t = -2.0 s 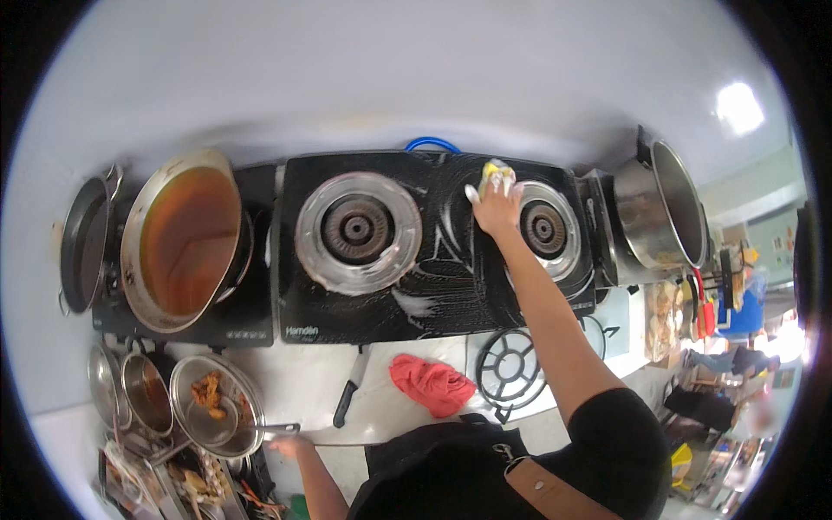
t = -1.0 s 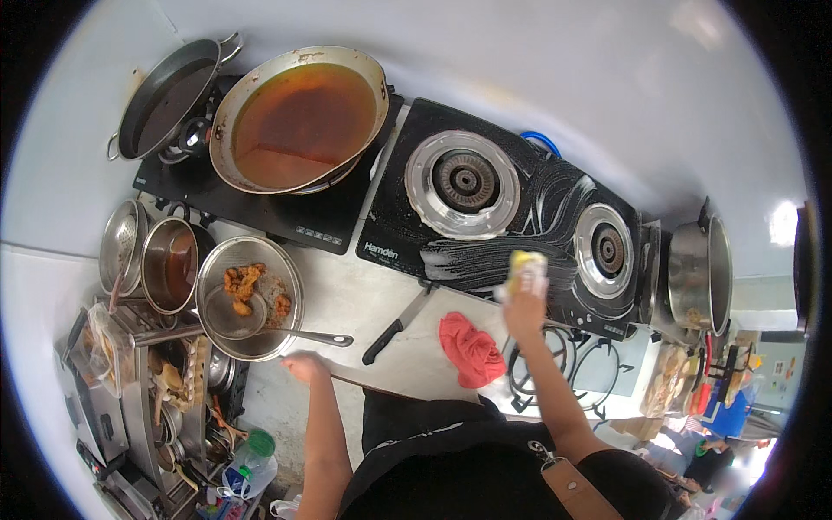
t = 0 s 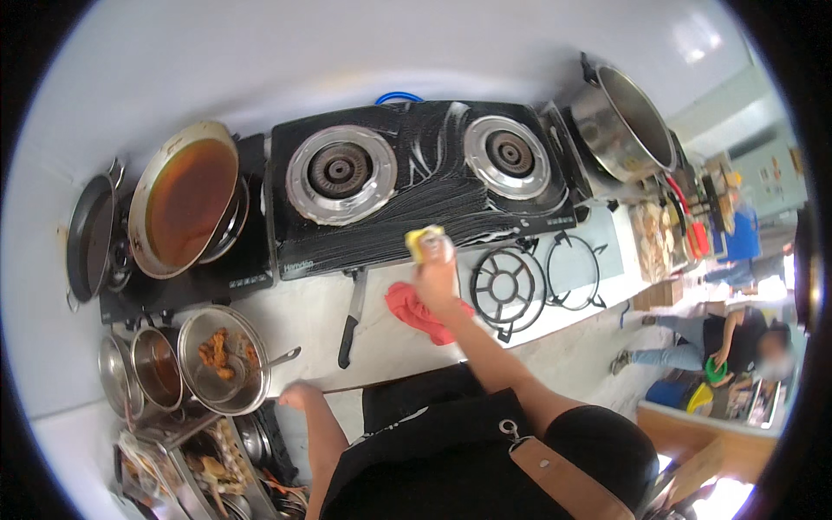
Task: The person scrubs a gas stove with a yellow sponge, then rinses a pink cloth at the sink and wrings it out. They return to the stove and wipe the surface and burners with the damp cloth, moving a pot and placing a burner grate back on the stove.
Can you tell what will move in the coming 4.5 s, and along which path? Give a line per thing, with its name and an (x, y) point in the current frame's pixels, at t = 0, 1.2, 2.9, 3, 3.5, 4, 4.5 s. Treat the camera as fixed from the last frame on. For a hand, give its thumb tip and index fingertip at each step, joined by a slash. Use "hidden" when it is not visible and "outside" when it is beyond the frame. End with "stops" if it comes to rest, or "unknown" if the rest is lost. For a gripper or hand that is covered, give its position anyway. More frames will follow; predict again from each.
yellow sponge: (426, 242) (496, 246) (345, 272) (345, 271) (315, 274) (429, 258) (518, 203)
left hand: (280, 401)/(296, 386) (278, 400)/(294, 388) (288, 404)/(305, 388) (287, 403)/(304, 389) (282, 393)/(299, 385) (271, 384)/(287, 379) (276, 409)/(283, 409)
right hand: (420, 265)/(423, 240) (499, 240)/(496, 229) (337, 284)/(350, 281) (333, 278)/(345, 276) (315, 276)/(324, 271) (429, 263)/(438, 258) (523, 214)/(532, 202)

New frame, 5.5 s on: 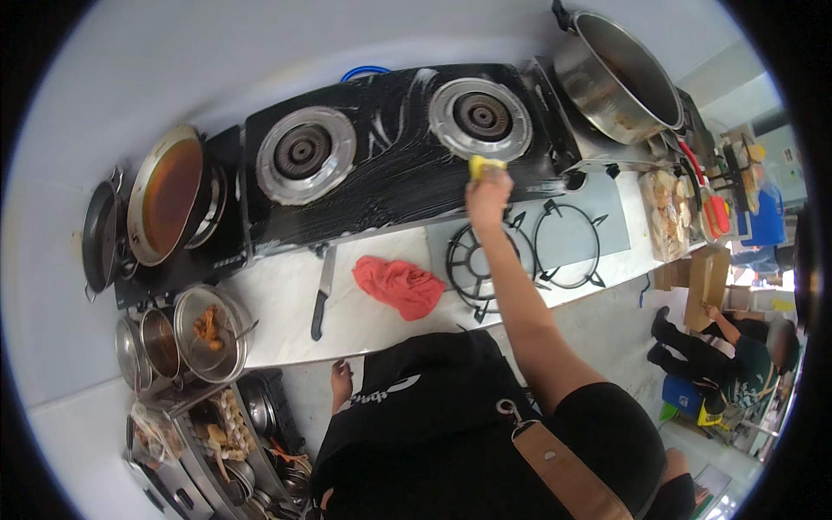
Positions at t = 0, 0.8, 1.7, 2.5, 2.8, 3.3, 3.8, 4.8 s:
yellow sponge: (486, 166) (368, 197) (303, 277) hidden hidden hidden hidden hidden
pink cloth: (399, 286) (399, 286) (400, 286) outside outside outside outside outside
left hand: (345, 363)/(341, 362) (314, 422)/(315, 421) (374, 416)/(373, 416) (468, 501)/(472, 497) (461, 491)/(467, 483) (445, 513)/(448, 506) (448, 508)/(451, 501) (446, 492)/(448, 486)
right hand: (474, 182)/(484, 167) (354, 223)/(351, 210) (416, 284)/(398, 263) outside outside outside outside outside

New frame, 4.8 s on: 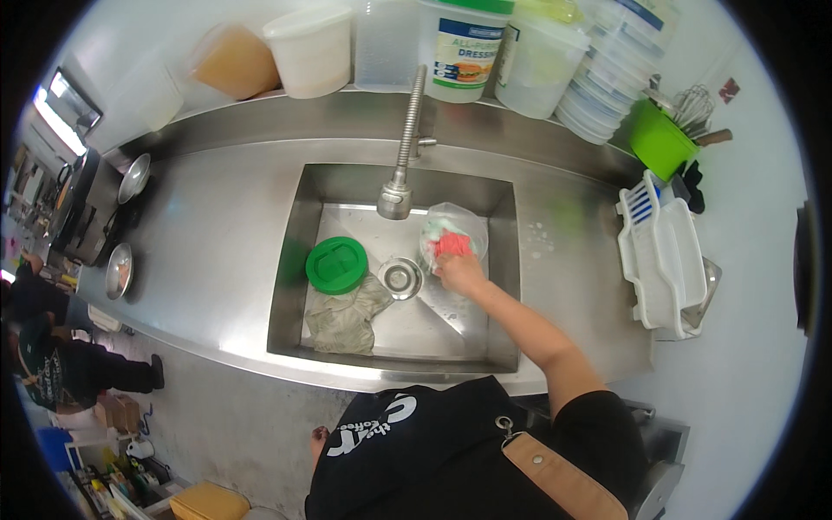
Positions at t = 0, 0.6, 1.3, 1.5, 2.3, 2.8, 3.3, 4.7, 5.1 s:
pink cloth: (451, 246) (430, 294) (427, 278) (435, 295) (444, 261) (453, 251) (420, 258) (449, 243) (439, 257)
clear plastic soap tub: (452, 238) (437, 273) (430, 265) stops
left hand: (325, 426)/(324, 426) (335, 456)/(332, 456) (326, 446)/(324, 444) (333, 456)/(331, 456) (334, 446)/(331, 444) (331, 442)/(329, 441) (332, 452)/(329, 451) (333, 431)/(331, 431) (340, 437)/(337, 437)
right hand: (440, 273)/(442, 267) (414, 282)/(419, 273) (430, 291)/(422, 274) (418, 283)/(420, 277) (431, 278)/(434, 273) (447, 246)/(453, 232) (424, 262)/(426, 250) (451, 217)/(450, 213) (432, 244)/(442, 236)

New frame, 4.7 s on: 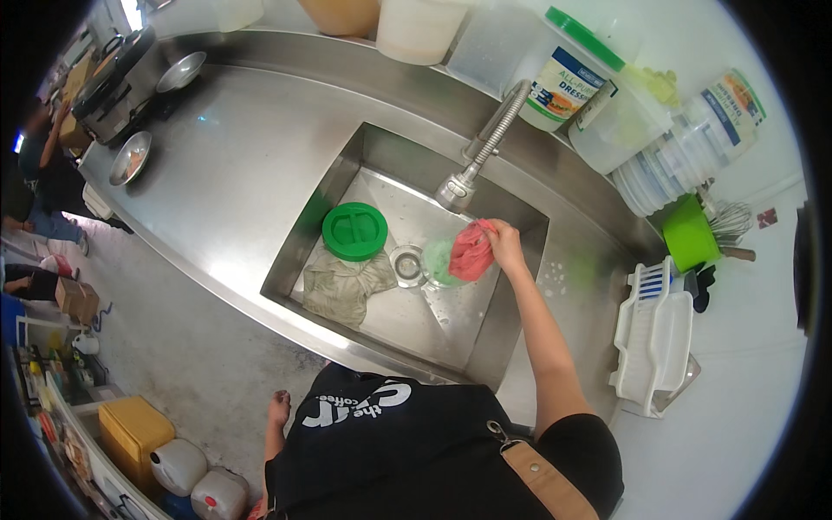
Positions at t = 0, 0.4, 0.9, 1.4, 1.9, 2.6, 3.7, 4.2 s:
pink cloth: (472, 251) (455, 260) (448, 251) (462, 254) (429, 268) (465, 259) (475, 272) (454, 270)
clear plastic soap tub: (449, 261) (449, 261) (449, 261) (449, 261) (435, 269) (475, 267) (492, 254) (492, 254)
left hand: (287, 392)/(284, 390) (293, 400)/(289, 399) (276, 379)/(272, 377) (411, 296)/(413, 291) (367, 311)/(367, 305) (389, 318)/(389, 310) (473, 240)/(482, 249) (434, 255)/(426, 254)
right hand: (483, 228)/(483, 223) (453, 245)/(463, 241) (450, 253)/(441, 244) (476, 229)/(482, 224) (426, 280)/(429, 265) (469, 257)/(476, 254) (486, 242)/(482, 244) (452, 260)/(459, 258)

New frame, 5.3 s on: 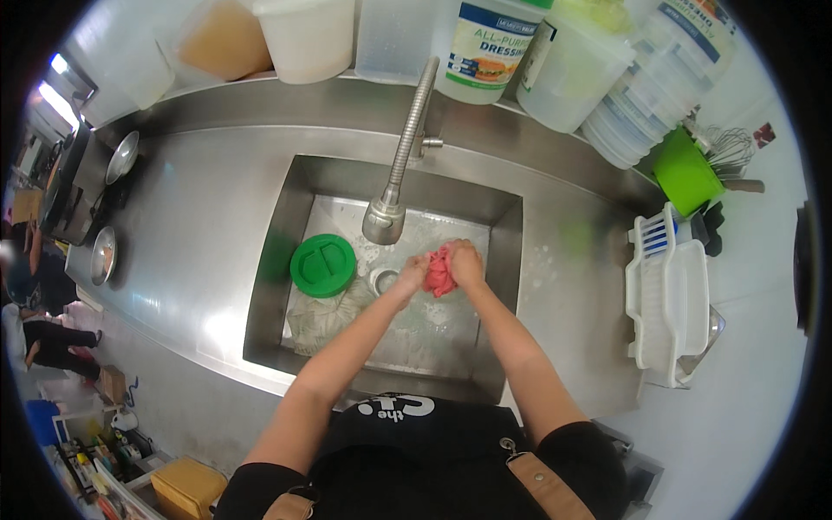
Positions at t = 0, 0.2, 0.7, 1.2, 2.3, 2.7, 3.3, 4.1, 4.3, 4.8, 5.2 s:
pink cloth: (441, 270) (433, 277) (453, 238) (410, 271) (367, 282) (367, 293) (363, 287) (390, 274) (398, 271) (400, 302) (401, 282)
left hand: (427, 254)/(427, 258) (426, 274)/(413, 257) (449, 264)/(432, 245) (409, 254)/(408, 251) (381, 280)/(358, 273) (366, 278)/(363, 281) (367, 283)/(361, 283) (367, 252)/(357, 243) (380, 260)/(385, 260) (374, 245)/(388, 260) (391, 252)/(392, 250)
right hand: (448, 250)/(451, 253) (434, 268)/(437, 264) (481, 222)/(463, 223) (421, 246)/(421, 252) (443, 143)/(451, 128) (395, 217)/(388, 221) (359, 222)/(355, 223) (364, 246)/(347, 254) (406, 236)/(392, 246) (391, 242)/(384, 247) (398, 251)/(387, 258)

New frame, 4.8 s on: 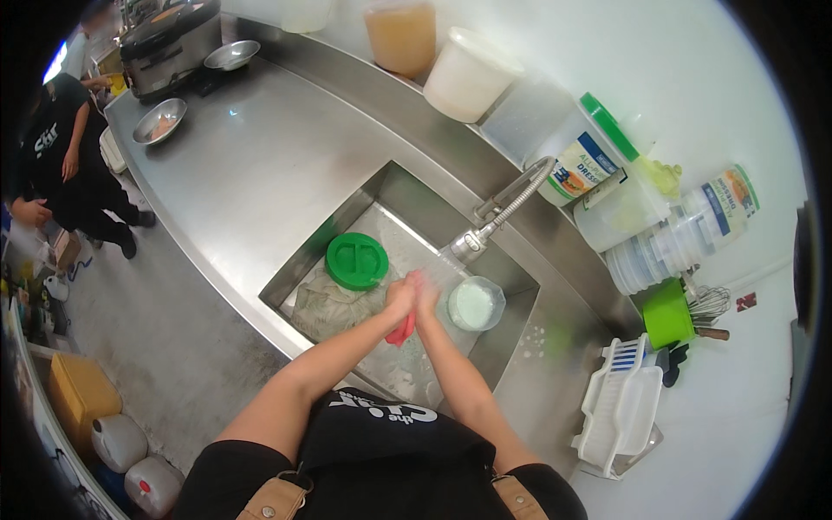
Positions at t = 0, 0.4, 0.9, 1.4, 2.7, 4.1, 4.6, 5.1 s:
pink cloth: (403, 325) (417, 308) (401, 295) (443, 319) (436, 339) (411, 298) (431, 286) (402, 329)
left hand: (410, 267)/(411, 286) (425, 279)/(423, 279) (367, 271)/(368, 276) (437, 302)/(439, 303) (448, 324)/(446, 322) (425, 263)/(431, 271) (428, 272)/(422, 276) (406, 276)/(421, 287)
right hand: (420, 273)/(410, 274) (427, 282)/(412, 284) (434, 277)/(434, 281) (458, 304)/(453, 305) (450, 336)/(447, 340) (436, 270)/(418, 268) (451, 261)/(452, 259) (409, 273)/(408, 281)

